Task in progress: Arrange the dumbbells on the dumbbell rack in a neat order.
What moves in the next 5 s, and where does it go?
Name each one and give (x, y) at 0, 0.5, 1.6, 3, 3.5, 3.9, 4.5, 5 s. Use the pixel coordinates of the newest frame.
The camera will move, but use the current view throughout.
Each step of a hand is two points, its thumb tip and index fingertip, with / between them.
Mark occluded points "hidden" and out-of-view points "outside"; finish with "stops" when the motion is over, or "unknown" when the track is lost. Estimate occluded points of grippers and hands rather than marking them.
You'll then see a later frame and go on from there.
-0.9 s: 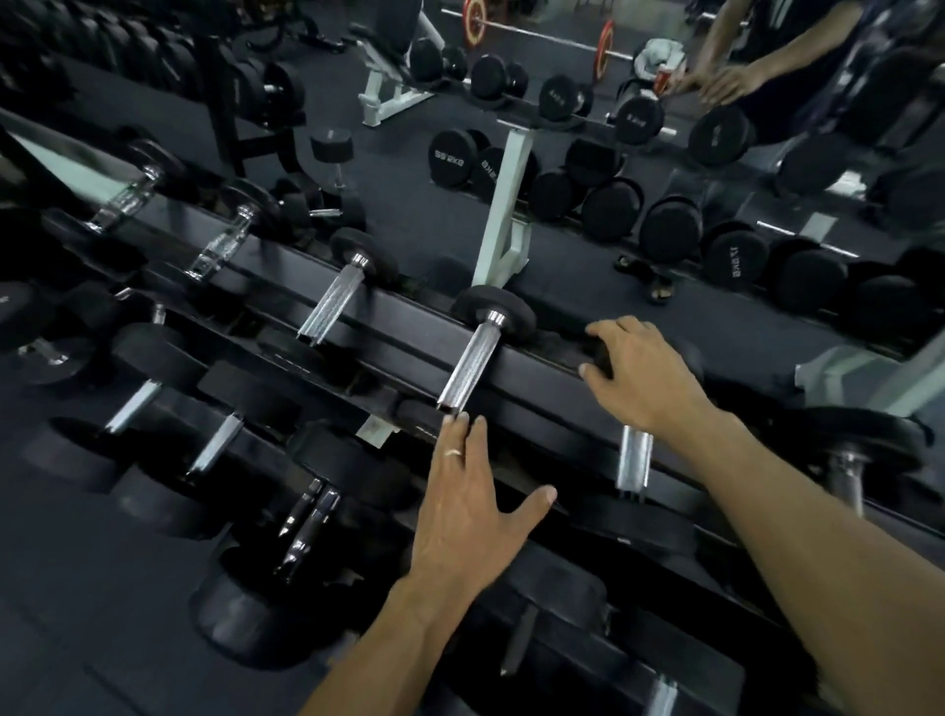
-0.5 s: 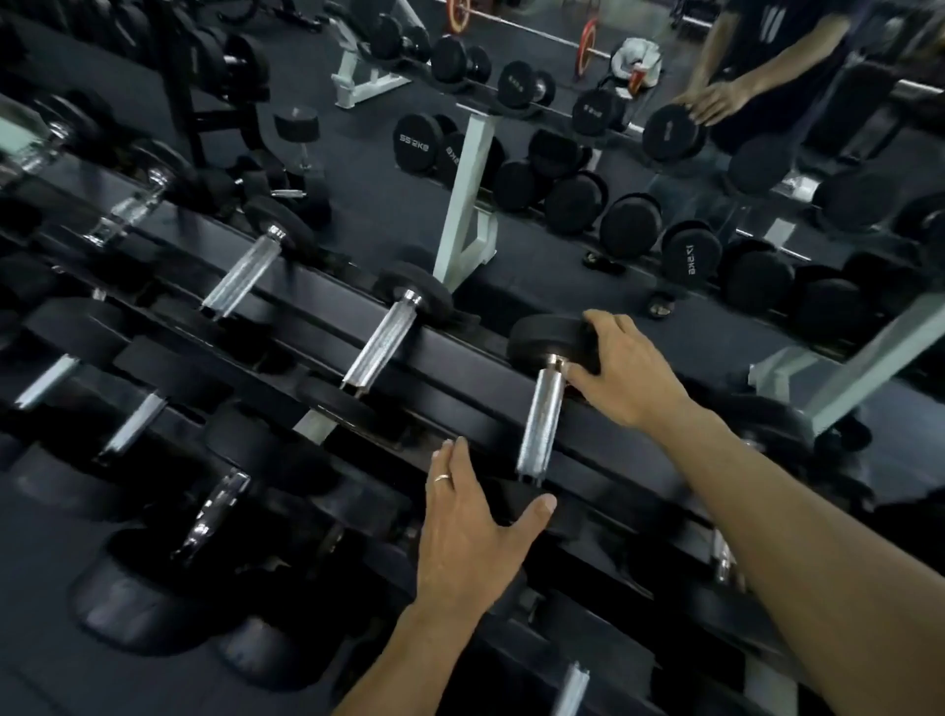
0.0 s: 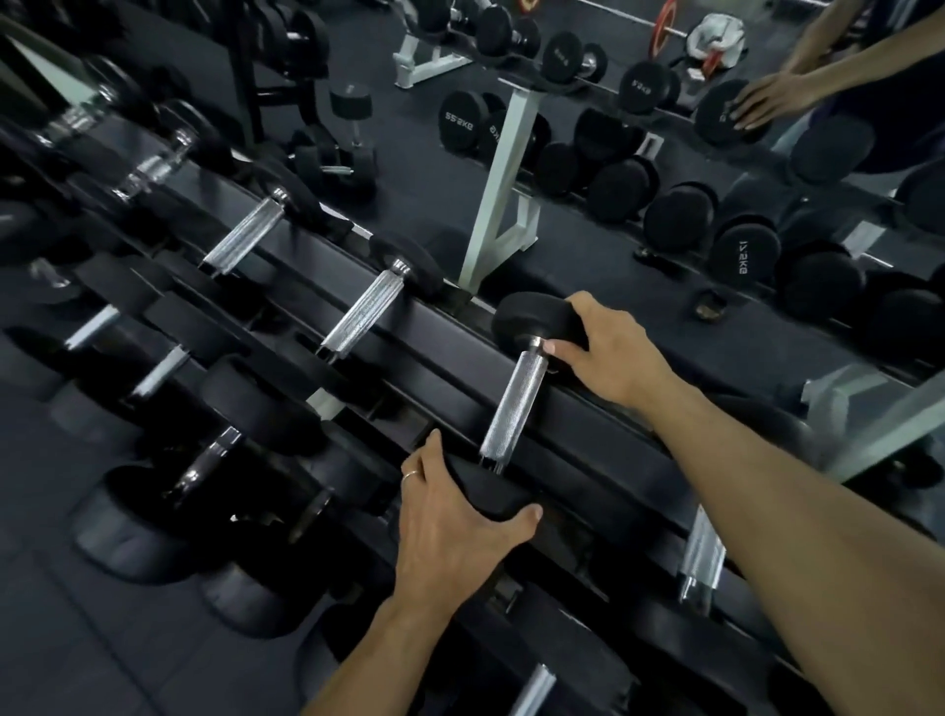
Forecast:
black dumbbell with chrome handle: (706, 543) (706, 543) (732, 538) (727, 528) stops
left hand: (546, 510)/(440, 419) (526, 506)/(434, 405) (797, 682)/(628, 539) outside/(796, 615) outside outside/(896, 715) outside/(921, 713) outside
right hand: (548, 344)/(561, 322) (556, 347)/(576, 329) (765, 466)/(797, 394) (905, 561)/(906, 473) outside outside outside outside

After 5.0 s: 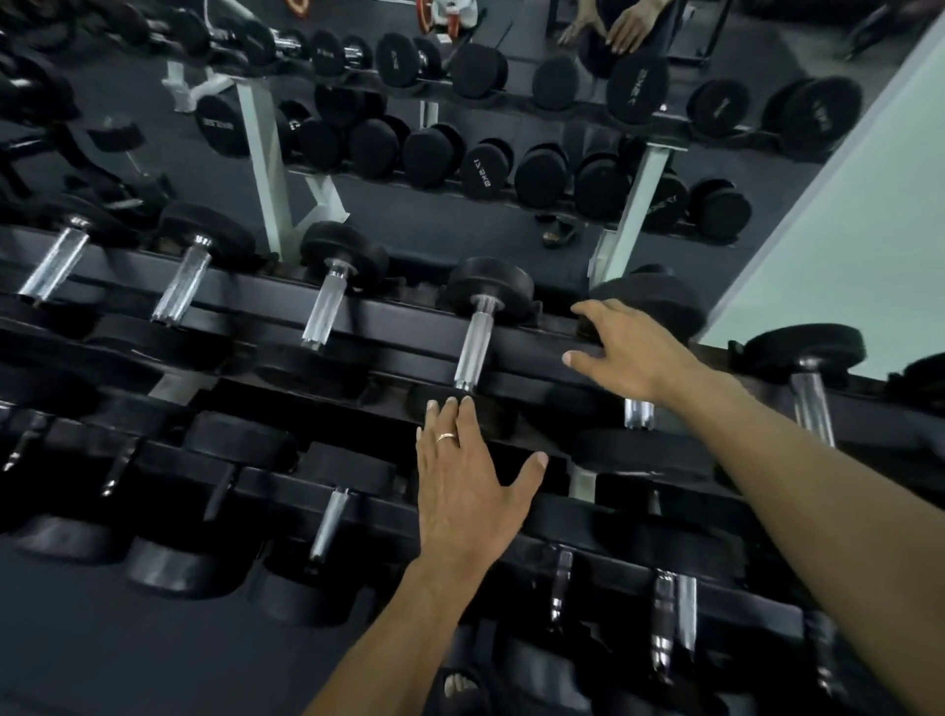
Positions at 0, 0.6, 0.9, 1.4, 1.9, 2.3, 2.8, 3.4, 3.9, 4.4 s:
large black dumbbell: (639, 396) (639, 396) (639, 377) stops
left hand: (541, 445)/(459, 387) (752, 450)/(595, 416) (723, 447)/(592, 408) (725, 451)/(594, 404) (717, 445)/(588, 410) (887, 481)/(768, 430) (924, 495)/(782, 466) (909, 502)/(778, 460) outside/(836, 461) outside
right hand: (563, 355)/(574, 302) (694, 352)/(703, 292) (660, 327)/(657, 284) (667, 325)/(678, 300) (724, 347)/(726, 292) (840, 371)/(836, 323) (850, 367)/(829, 320) (841, 358)/(829, 335) outside/(933, 317) outside

